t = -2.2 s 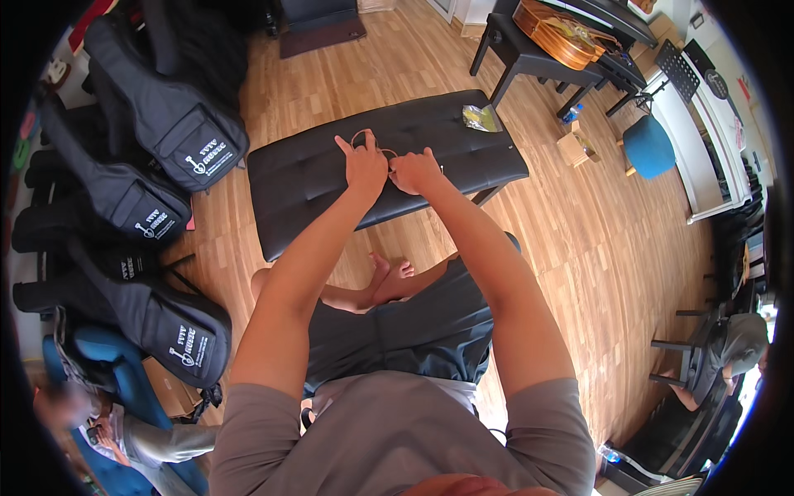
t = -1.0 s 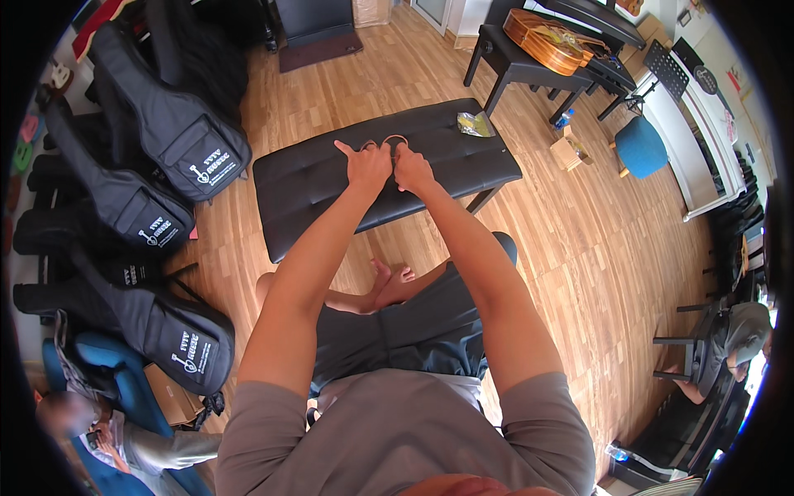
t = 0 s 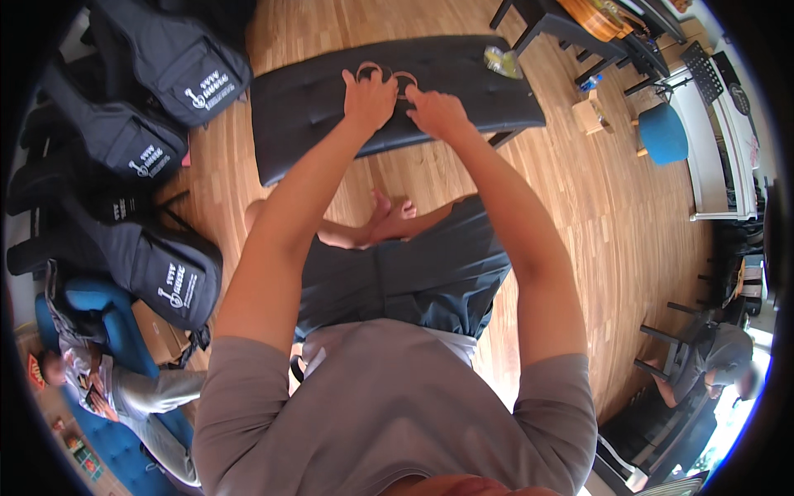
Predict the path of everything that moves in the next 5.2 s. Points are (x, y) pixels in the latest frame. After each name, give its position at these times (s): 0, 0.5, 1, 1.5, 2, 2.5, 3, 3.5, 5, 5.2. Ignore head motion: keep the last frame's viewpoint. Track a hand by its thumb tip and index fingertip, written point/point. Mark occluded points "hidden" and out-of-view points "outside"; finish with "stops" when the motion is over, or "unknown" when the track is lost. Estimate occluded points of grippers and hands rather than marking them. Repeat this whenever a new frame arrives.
coiled copper guitar string: (370, 73) (390, 75) (369, 67) (352, 72) (363, 77) (390, 77) (395, 79) (375, 78) (368, 90) (380, 86)
coiled bronze guitar string: (403, 84) hidden hidden hidden hidden hidden (423, 77) (416, 84) (421, 76) (421, 76)
coiled bronze guitar string: hidden hidden hidden hidden hidden hidden hidden (398, 86) (389, 104) (397, 96)
left hand: (394, 89)/(386, 83) (397, 86)/(387, 92) (380, 77)/(368, 85) (364, 82)/(353, 92) (376, 84)/(364, 91) (401, 84)/(389, 88) (391, 78)/(383, 71) (373, 75)/(370, 64) (360, 81)/(358, 80) (365, 85)/(359, 84)
right hand: (412, 113)/(415, 99) (443, 194)/(447, 186) (411, 158)/(410, 159) (403, 165)/(403, 167) (393, 189)/(395, 190) (399, 186)/(401, 183) (434, 71)/(428, 77) (426, 77)/(424, 83) (394, 92)/(396, 95) (407, 86)/(408, 90)

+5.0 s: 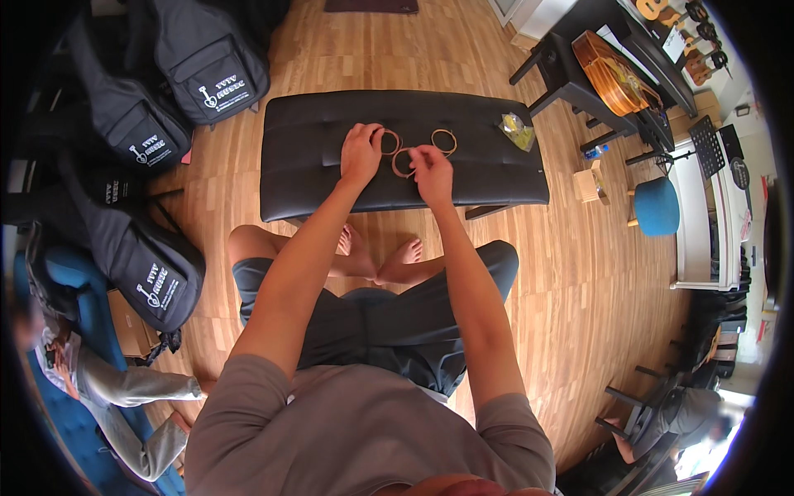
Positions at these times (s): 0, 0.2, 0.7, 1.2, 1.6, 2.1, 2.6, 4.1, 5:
coiled copper guitar string: (387, 143) (399, 141) (393, 138) (405, 139) (397, 136) (387, 133) stops
coiled bronze guitar string: (406, 162) (415, 155) (429, 149) (414, 149) (413, 150) (423, 141) (426, 147) (423, 153) (419, 153)
left hand: (381, 131)/(379, 129) (385, 137)/(380, 134) (385, 132)/(382, 129) (395, 131)/(394, 128) (410, 140)/(405, 131) (410, 136)/(411, 140) (419, 143)/(423, 145) (414, 148)/(417, 143) (405, 141)/(415, 147)
right hand: (413, 151)/(414, 154) (426, 147)/(426, 151) (441, 149)/(438, 148) (436, 149)/(432, 147) (430, 149)/(428, 151) (427, 151)/(425, 151) (438, 153)/(428, 155) (442, 153)/(430, 151) (434, 151)/(435, 146)

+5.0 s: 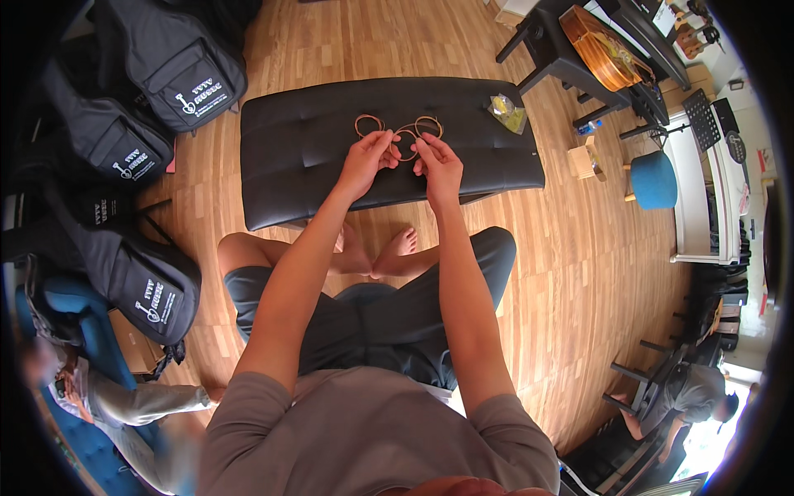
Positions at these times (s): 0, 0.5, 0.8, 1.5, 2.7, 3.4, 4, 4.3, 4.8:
left hand: (388, 133)/(399, 139) (392, 136)/(399, 144) (397, 141)/(403, 146) (391, 138)/(399, 139) (385, 133)/(390, 136) (395, 140)/(397, 142) (395, 140)/(401, 139) (402, 152)/(406, 146) (399, 148)/(405, 144)
right hand: (420, 142)/(421, 136) (428, 148)/(417, 147) (428, 150)/(416, 150) (434, 145)/(418, 147) (436, 147)/(428, 138) (432, 149)/(420, 141) (427, 146)/(417, 146) (434, 144)/(424, 144) (435, 144)/(424, 144)

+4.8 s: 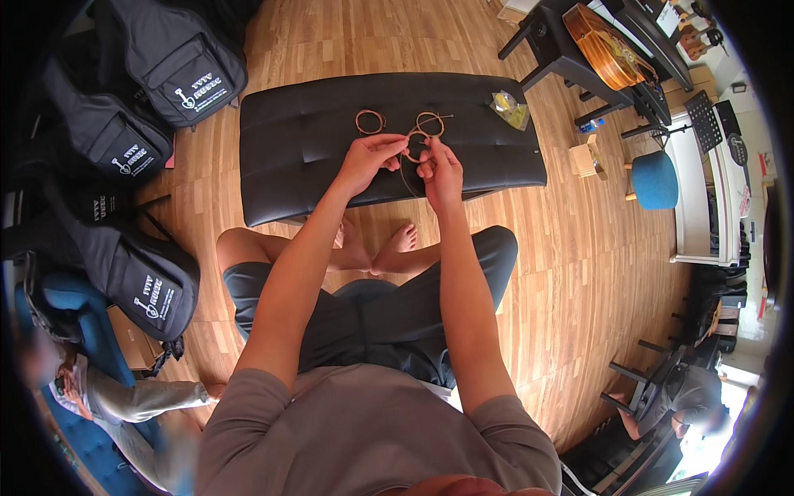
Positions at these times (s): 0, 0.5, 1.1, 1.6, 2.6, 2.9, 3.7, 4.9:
coiled bronze guitar string: (418, 148) (422, 145) (416, 145) (415, 147) (413, 158) (409, 157) (407, 158) (403, 161)
right hand: (438, 141)/(427, 141) (440, 143)/(430, 143) (430, 143)/(426, 146) (429, 144)/(424, 146) (425, 147)/(417, 144) (426, 148)/(418, 146) (412, 150)/(406, 144) (411, 148)/(414, 147)

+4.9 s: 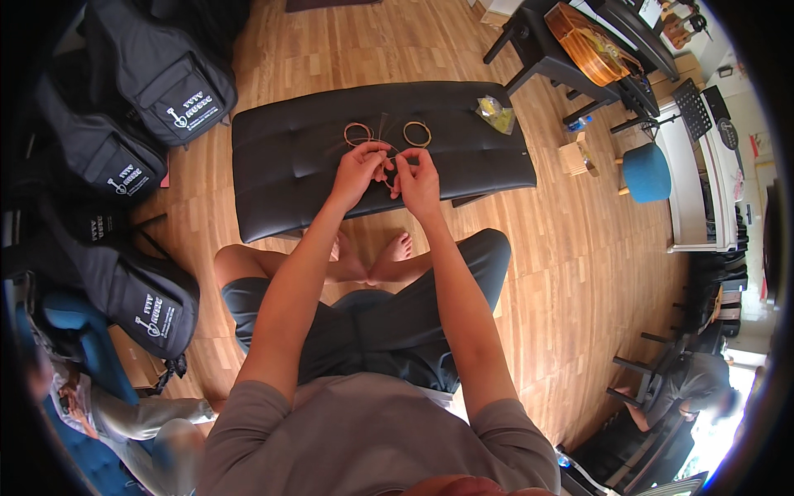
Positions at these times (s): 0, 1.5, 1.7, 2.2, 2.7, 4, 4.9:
coiled bronze guitar string: (392, 171) (409, 168) (404, 166) (402, 179) (388, 176) (379, 213) (391, 208)
left hand: (385, 153)/(385, 149) (401, 165)/(402, 160) (399, 162)/(398, 164) (394, 153)/(393, 167) (368, 162)/(382, 166) (358, 184)/(362, 212) (379, 196)/(381, 185)
right hand: (399, 158)/(402, 157) (407, 153)/(406, 156) (405, 150)/(401, 153) (406, 160)/(403, 158) (450, 165)/(442, 163) (398, 193)/(384, 200) (403, 201)/(396, 191)

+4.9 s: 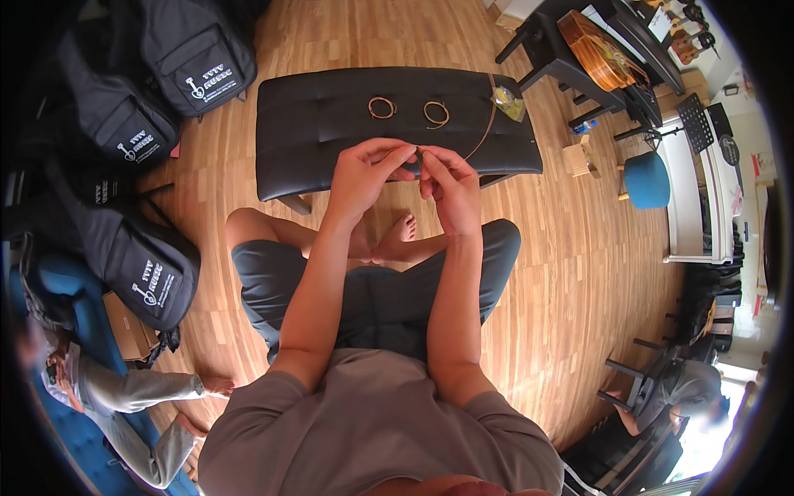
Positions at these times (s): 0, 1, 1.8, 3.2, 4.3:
coiled bronze guitar string: (417, 162) (427, 159) (416, 153) (423, 155) (401, 155)
left hand: (409, 149)/(408, 143) (384, 133)/(397, 134) (388, 152)/(401, 145) (397, 149)/(406, 142) (397, 145)/(383, 133)
right hand: (429, 157)/(422, 149) (444, 148)/(440, 147) (437, 148)/(427, 146) (446, 148)/(436, 147) (422, 151)/(415, 145)

